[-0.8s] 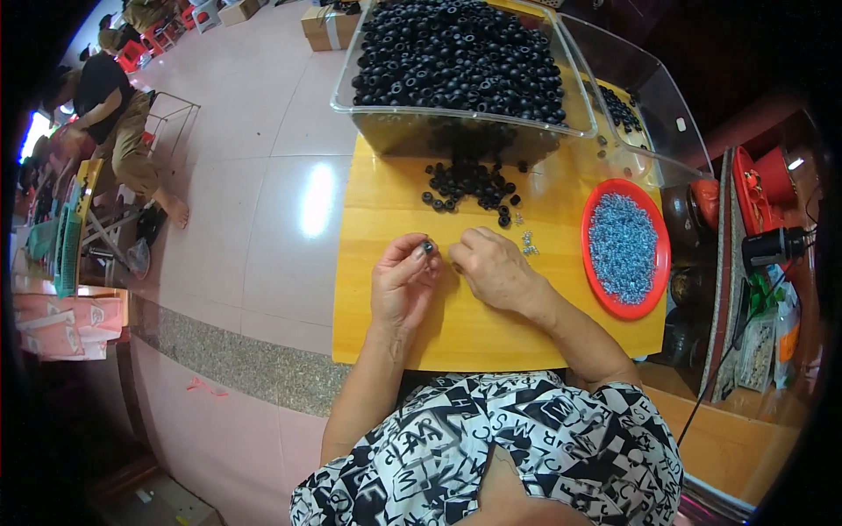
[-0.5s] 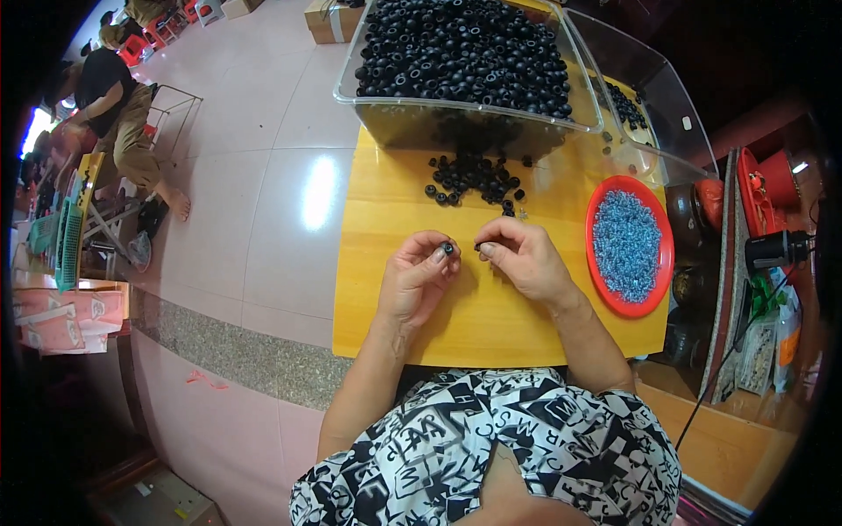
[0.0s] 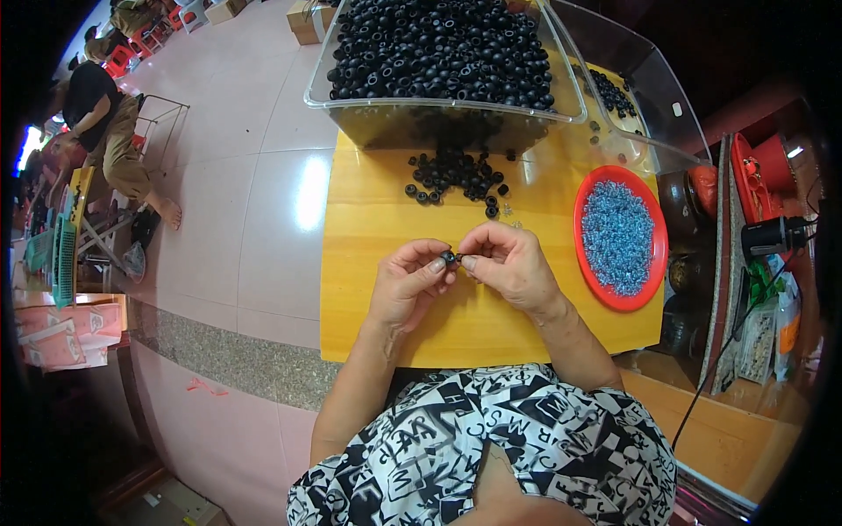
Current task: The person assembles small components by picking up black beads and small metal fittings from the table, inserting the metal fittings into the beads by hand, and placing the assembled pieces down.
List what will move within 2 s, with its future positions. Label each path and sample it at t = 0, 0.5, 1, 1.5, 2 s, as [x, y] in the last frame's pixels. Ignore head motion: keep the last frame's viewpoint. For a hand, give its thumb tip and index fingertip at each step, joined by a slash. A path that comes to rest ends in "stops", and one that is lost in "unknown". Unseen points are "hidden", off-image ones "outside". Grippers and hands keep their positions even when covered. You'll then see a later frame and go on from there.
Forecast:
black bead with metal fitting: [447, 258] [450, 259] [452, 263] [458, 271] [456, 273]
left hand: [439, 264]/[443, 248] [443, 266]/[445, 250] [451, 269]/[452, 257] [452, 278]/[457, 267] [452, 277]/[459, 268]
right hand: [467, 262]/[462, 250] [464, 261]/[457, 254] [463, 266]/[462, 260] [465, 272]/[464, 266] [459, 272]/[457, 270]

